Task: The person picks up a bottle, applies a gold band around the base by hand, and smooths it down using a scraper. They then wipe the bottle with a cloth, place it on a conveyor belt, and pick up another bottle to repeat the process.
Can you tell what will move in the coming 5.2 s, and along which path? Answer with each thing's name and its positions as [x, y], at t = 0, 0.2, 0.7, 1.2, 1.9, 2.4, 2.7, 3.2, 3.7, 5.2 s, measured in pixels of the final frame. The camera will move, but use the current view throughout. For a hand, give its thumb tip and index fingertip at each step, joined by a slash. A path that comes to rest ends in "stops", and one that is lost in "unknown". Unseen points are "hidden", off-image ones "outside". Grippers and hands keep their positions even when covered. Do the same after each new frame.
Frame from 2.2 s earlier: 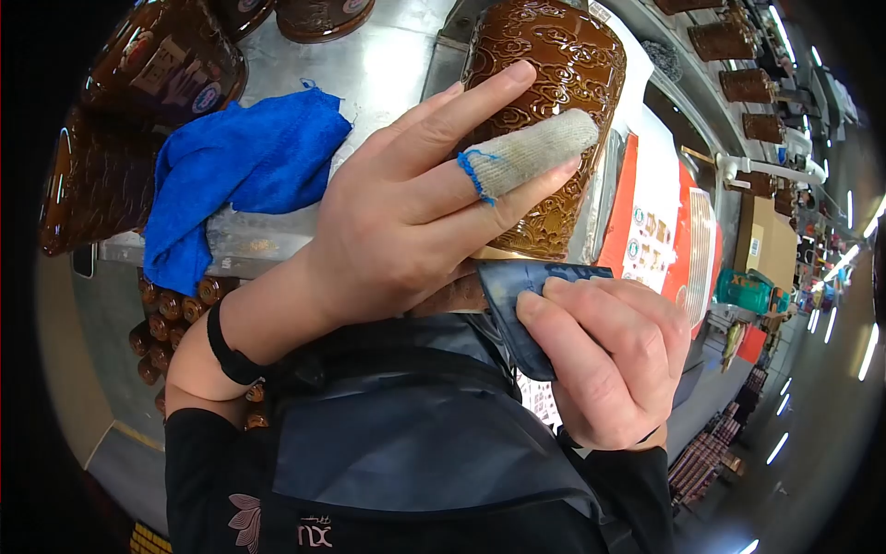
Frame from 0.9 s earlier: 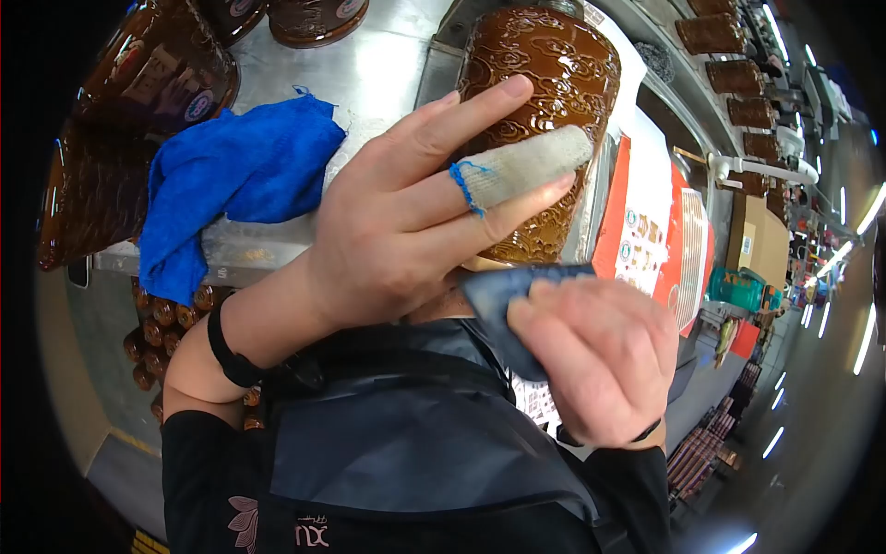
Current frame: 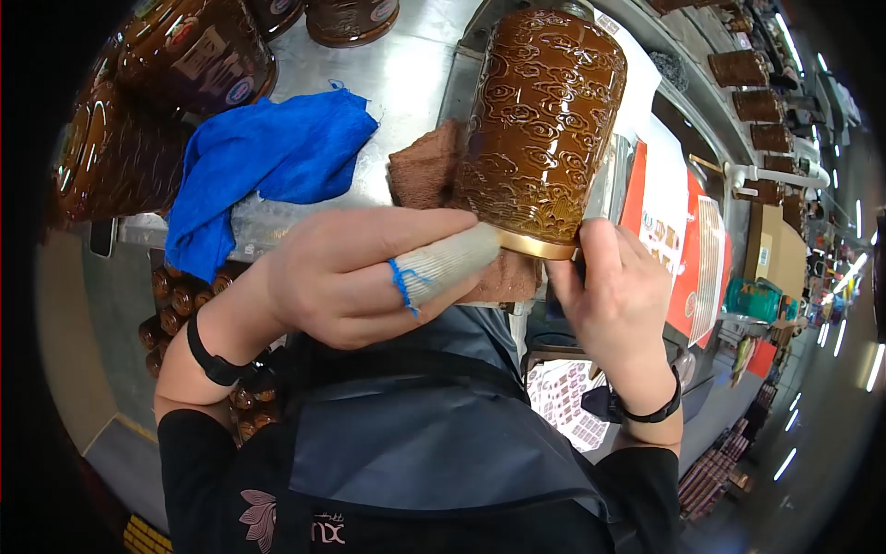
left hand: [435, 247]/[464, 256] [443, 253]/[481, 259] [450, 248]/[489, 253] [438, 247]/[473, 249] [450, 259]/[485, 266] [448, 266]/[489, 267] [478, 271]/[531, 272] [493, 273]/[534, 273] [484, 280]/[526, 275] [502, 229]/[518, 93]
right hand: [547, 256]/[581, 250] [549, 254]/[580, 254] [547, 257]/[579, 256] [545, 256]/[577, 257] [548, 255]/[580, 257] [547, 253]/[579, 258] [549, 254]/[579, 259] [559, 255]/[579, 263] [564, 257]/[580, 263] [565, 310]/[565, 278]

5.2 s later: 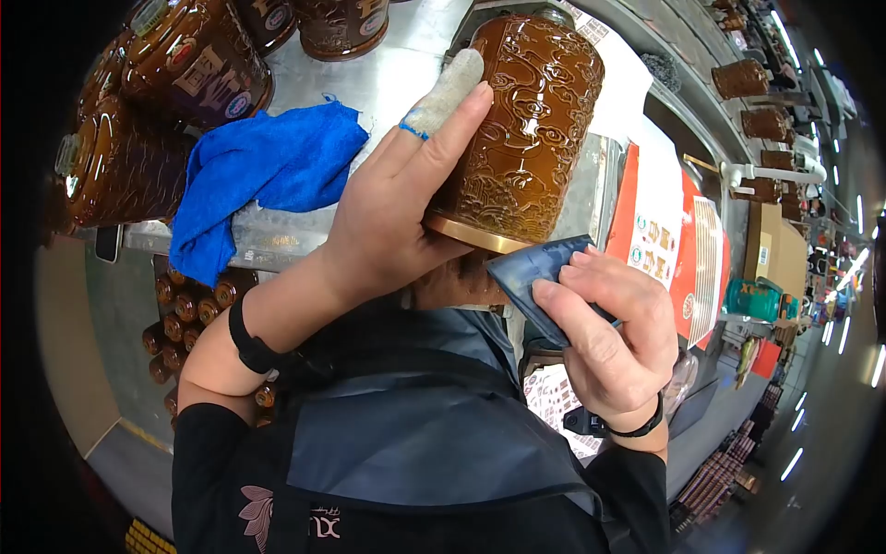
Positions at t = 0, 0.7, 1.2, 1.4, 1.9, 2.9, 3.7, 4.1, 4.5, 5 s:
dark blue scraper: [540, 281] [545, 294] [547, 314] [557, 303] [555, 309] [542, 297] [532, 280] [533, 303] [545, 292] [528, 282]
left hand: [486, 234]/[494, 101] [474, 219]/[477, 86] [460, 216]/[489, 97] [478, 229]/[490, 87] [443, 221]/[492, 108] [474, 230]/[478, 89] [449, 223]/[502, 147] [470, 220]/[490, 108] [458, 222]/[497, 132] [456, 225]/[497, 149]
right hand: [547, 310]/[542, 278] [558, 326]/[547, 297] [555, 344]/[547, 316] [563, 347]/[556, 307] [565, 346]/[561, 312] [539, 334]/[533, 308] [538, 312]/[527, 281] [538, 339]/[523, 308] [544, 332]/[533, 300] [541, 324]/[523, 284]

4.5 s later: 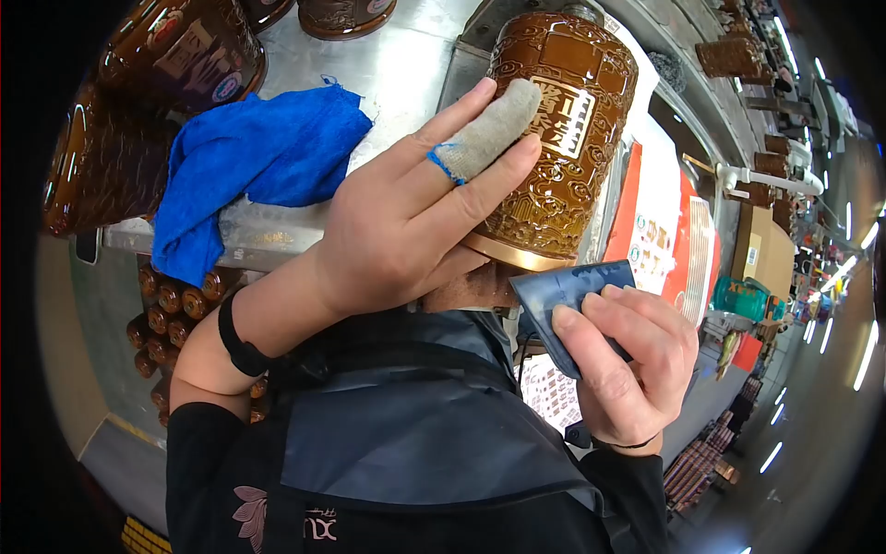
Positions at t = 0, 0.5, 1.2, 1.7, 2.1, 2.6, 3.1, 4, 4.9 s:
amber embossed bottle with gold band: [554, 138] [556, 134] [554, 138] [507, 121] [555, 132] [454, 269] [761, 350] [756, 221] hidden
dark blue scraper: [565, 305] [550, 295] [523, 344] [627, 254] [646, 213] [667, 406] [758, 422] hidden hidden
left hand: [472, 225]/[529, 135] [470, 228]/[526, 154] [482, 231]/[528, 155] [435, 268]/[481, 248] [504, 208]/[534, 71] [262, 235]/[361, 184] [516, 317]/[558, 268] [334, 220]/[337, 178] [352, 232]/[364, 203]
right hand: [559, 342]/[557, 316] [558, 336]/[549, 300] [548, 360]/[541, 316] [651, 197]/[615, 216] [662, 115]/[631, 130] [735, 359]/[693, 315] [800, 382]/[793, 379] [783, 223]/[783, 233] [845, 223]/[851, 211]

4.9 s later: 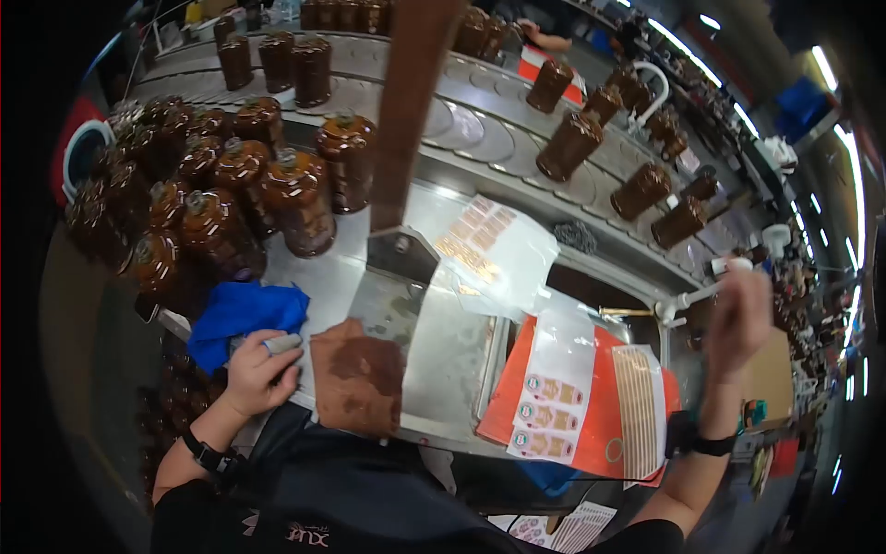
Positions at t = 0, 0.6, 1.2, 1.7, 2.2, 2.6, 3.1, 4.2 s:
dark blue scraper: hidden hidden hidden hidden hidden hidden [419, 382] [408, 405]
plain amber embossed bottle: [569, 145] [591, 161] [620, 180] [630, 189] [641, 202] [641, 266] [350, 389] [374, 320]
left hand: [291, 366]/[296, 352] [260, 357]/[265, 364] [262, 354]/[269, 360] [266, 351]/[275, 354] [271, 359]/[278, 360] [261, 356]/[272, 341] [307, 392]/[337, 307] [340, 407]/[324, 284]
right hand: [726, 280]/[728, 261] [611, 120]/[638, 113] [635, 157]/[647, 157] [642, 170]/[653, 178] [666, 171]/[672, 179] [731, 199]/[740, 198] [353, 305]/[369, 287] [382, 346]/[424, 292]

